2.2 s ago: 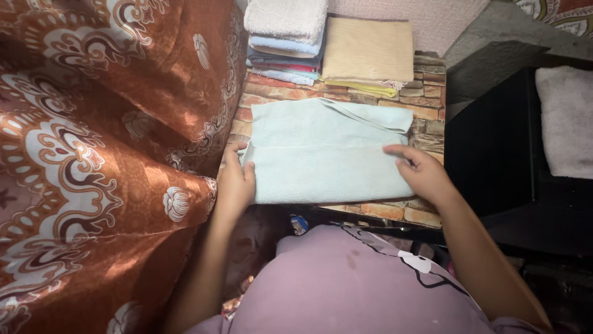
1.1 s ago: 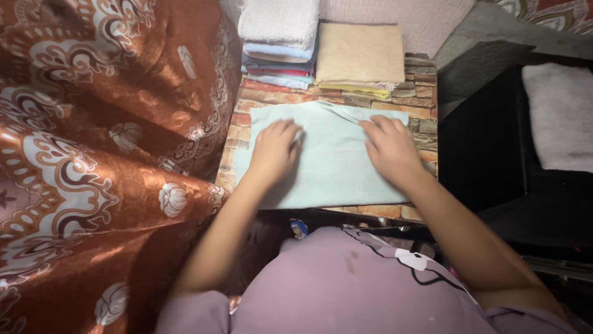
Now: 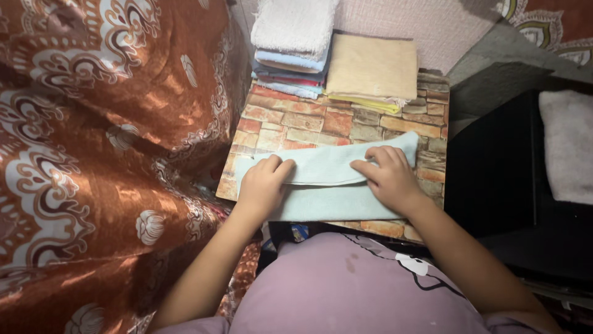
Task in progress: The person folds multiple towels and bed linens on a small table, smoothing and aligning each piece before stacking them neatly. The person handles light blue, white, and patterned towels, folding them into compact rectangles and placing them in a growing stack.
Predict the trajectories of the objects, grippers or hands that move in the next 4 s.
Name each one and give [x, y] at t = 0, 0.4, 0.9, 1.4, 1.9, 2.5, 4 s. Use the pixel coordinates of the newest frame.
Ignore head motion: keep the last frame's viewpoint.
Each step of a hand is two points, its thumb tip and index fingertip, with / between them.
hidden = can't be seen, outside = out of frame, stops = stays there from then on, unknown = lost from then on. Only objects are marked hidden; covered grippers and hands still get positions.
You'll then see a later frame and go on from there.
light blue towel: [326, 180] [329, 183] [323, 179] [315, 178] [306, 176] [310, 178] [335, 169]
left hand: [282, 180]/[291, 165] [287, 191]/[285, 176] [302, 181]/[293, 153] [319, 189]/[320, 172] [279, 165]/[282, 156] [272, 160]/[272, 152] [272, 150]/[251, 136]
right hand: [370, 177]/[354, 166] [375, 185]/[360, 177] [388, 175]/[374, 172] [373, 200]/[371, 174] [369, 198]/[361, 185] [374, 197]/[364, 183] [406, 157]/[420, 146]

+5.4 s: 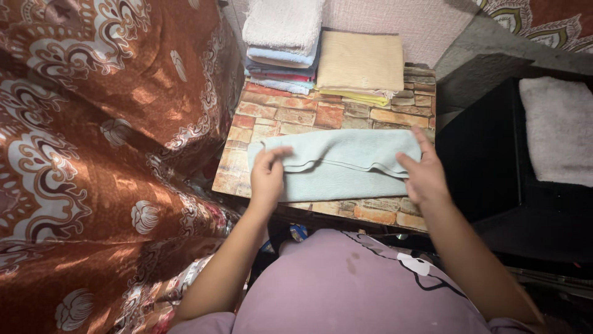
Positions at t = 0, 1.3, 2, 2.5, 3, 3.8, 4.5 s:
light blue towel: [338, 165] [330, 163] [327, 164] [322, 162] [323, 165] [306, 166] [302, 163]
left hand: [278, 159]/[284, 148] [293, 160]/[293, 151] [280, 157]/[273, 146] [343, 177]/[340, 146] [345, 188]/[341, 160] [308, 161]/[313, 143] [319, 169]/[315, 148]
right hand: [403, 161]/[415, 136] [353, 171]/[343, 157] [365, 167]/[351, 150] [383, 143]/[389, 115] [378, 160]/[378, 136] [325, 155]/[328, 117] [321, 144]/[319, 129]

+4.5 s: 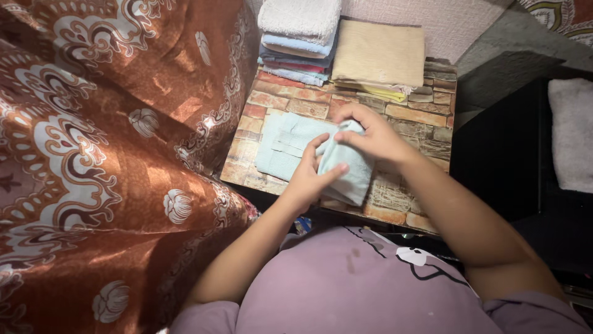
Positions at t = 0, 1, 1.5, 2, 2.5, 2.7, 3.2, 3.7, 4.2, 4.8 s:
light blue towel: [317, 156] [323, 147] [333, 144] [320, 133] [321, 130] [316, 129] [399, 81] outside outside outside
left hand: [334, 163]/[330, 141] [336, 188]/[347, 165] [289, 137]/[315, 133] [309, 145]/[285, 117] [304, 148]/[277, 131] [314, 149]/[297, 142] [368, 120]/[365, 96] outside [405, 20]/outside [416, 39]/[425, 12]
right hand: [337, 137]/[336, 122] [373, 174]/[351, 140] [359, 147]/[351, 129] [344, 118]/[340, 84] [309, 149]/[306, 120] [321, 138]/[321, 105] [398, 110]/[387, 99] [471, 0]/outside [443, 13]/outside [419, 48]/[429, 23]

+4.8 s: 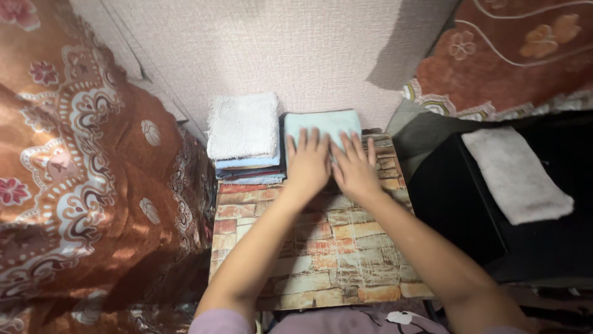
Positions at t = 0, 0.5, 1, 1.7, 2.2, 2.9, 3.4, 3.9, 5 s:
light blue towel: [323, 137] [297, 159] stops
off-white towel: [514, 174] [514, 174] [459, 168] [424, 188] [354, 230] [316, 274] [327, 278] [313, 235] [332, 256]
left hand: [329, 158]/[326, 136] [418, 219]/[420, 191] [544, 232]/[532, 178] [414, 227]/[419, 205] [338, 267]/[350, 241] [258, 288]/[256, 250] [266, 296]/[269, 271] [218, 254]/[226, 226] [242, 290]/[210, 276]
right hand: [335, 164]/[333, 143] [426, 210]/[426, 202] [526, 187]/[533, 178] [468, 263]/[459, 240] [361, 262]/[360, 249] [331, 286]/[330, 267] [339, 260]/[326, 249] [348, 218]/[333, 203] [323, 234]/[324, 221]

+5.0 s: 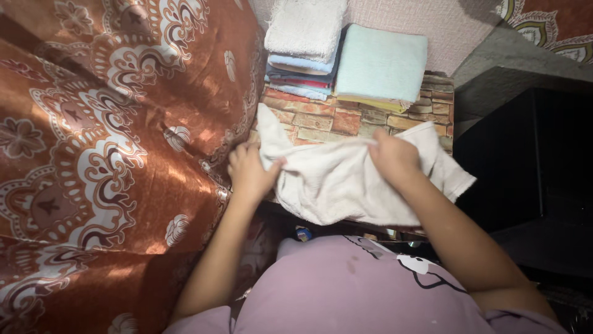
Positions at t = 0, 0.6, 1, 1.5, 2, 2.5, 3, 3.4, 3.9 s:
off-white towel: [357, 176] [363, 165] [372, 164] [375, 159] [326, 154] [325, 157] [323, 156] [331, 157] [328, 157]
left hand: [279, 165]/[255, 143] [316, 164]/[311, 145] [313, 146]/[297, 133] [308, 139]/[303, 126] [330, 158]/[329, 142] [359, 152]/[353, 141] [349, 143]/[352, 134] [342, 134]/[345, 136] [357, 155]/[350, 144]
right hand: [369, 144]/[373, 135] [339, 153]/[328, 137] [369, 157]/[359, 136] [413, 123]/[383, 119] [392, 142]/[405, 126] [392, 142]/[377, 141] [376, 144]/[378, 143] [379, 154]/[387, 143] [402, 142]/[397, 140]

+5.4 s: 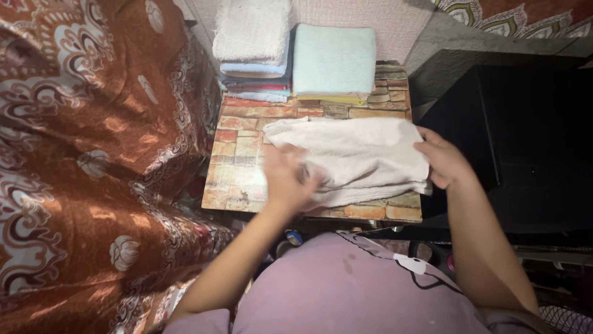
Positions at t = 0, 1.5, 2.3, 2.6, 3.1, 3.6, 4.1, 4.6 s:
off-white towel: [350, 160] [342, 158] [336, 163] [336, 166] [330, 165] [329, 165] [317, 162] [314, 163]
left hand: [318, 170]/[306, 149] [253, 173]/[258, 164] [270, 209]/[266, 195] [270, 157]/[262, 151] [253, 117]/[244, 113] [296, 168]/[289, 137] [346, 161]/[338, 141] [340, 172]/[331, 144]
right hand: [414, 141]/[409, 127] [401, 191]/[386, 185] [312, 163]/[306, 141] [308, 177]/[306, 144] [302, 179]/[302, 141] [324, 166]/[325, 137] [364, 154]/[365, 145] [358, 143]/[363, 134]

